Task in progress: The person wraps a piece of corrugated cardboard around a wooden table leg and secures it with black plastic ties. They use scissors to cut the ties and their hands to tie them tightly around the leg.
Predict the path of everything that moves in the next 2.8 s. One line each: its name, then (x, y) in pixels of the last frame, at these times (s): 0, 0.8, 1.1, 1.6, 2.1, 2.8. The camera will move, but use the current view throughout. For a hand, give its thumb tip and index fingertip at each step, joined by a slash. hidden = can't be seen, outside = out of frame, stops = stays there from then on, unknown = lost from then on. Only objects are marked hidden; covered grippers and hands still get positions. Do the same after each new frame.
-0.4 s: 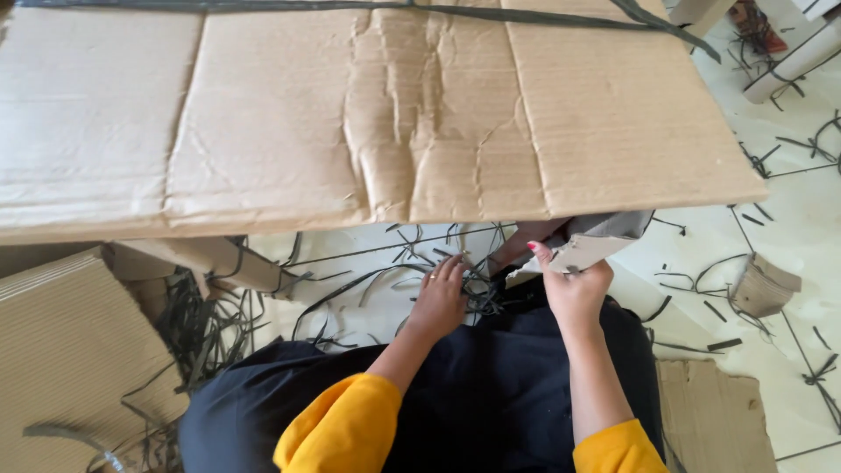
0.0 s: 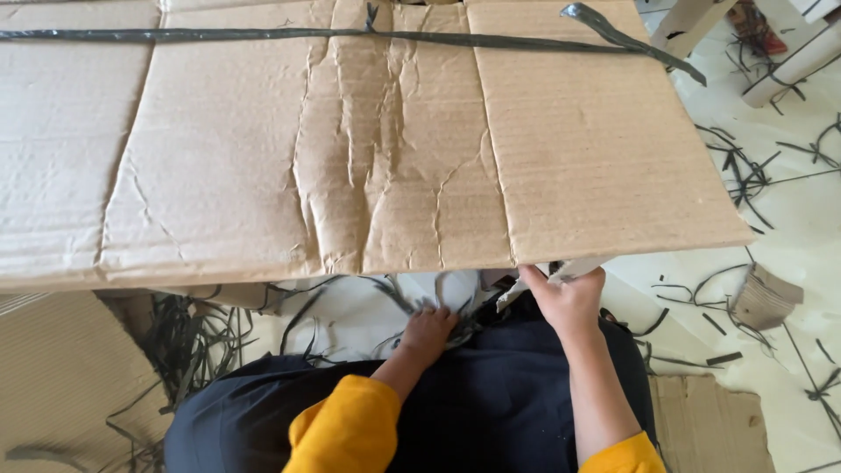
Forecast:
corrugated cardboard wrapping piece: (568, 271) (564, 217) (561, 229) (610, 272) (593, 277) (615, 276)
bunch of black plastic ties: (440, 322) (373, 342) (385, 314) (389, 321) stops
left hand: (444, 333)/(452, 324) (349, 333)/(340, 331) (428, 350)/(410, 328) (480, 359)/(476, 317) (480, 358)/(489, 331) (477, 359)/(488, 334)
right hand: (516, 257)/(545, 241) (511, 255)/(539, 240) (515, 270)/(544, 255) (519, 284)/(563, 272) (513, 290)/(559, 264) (527, 289)/(570, 267)

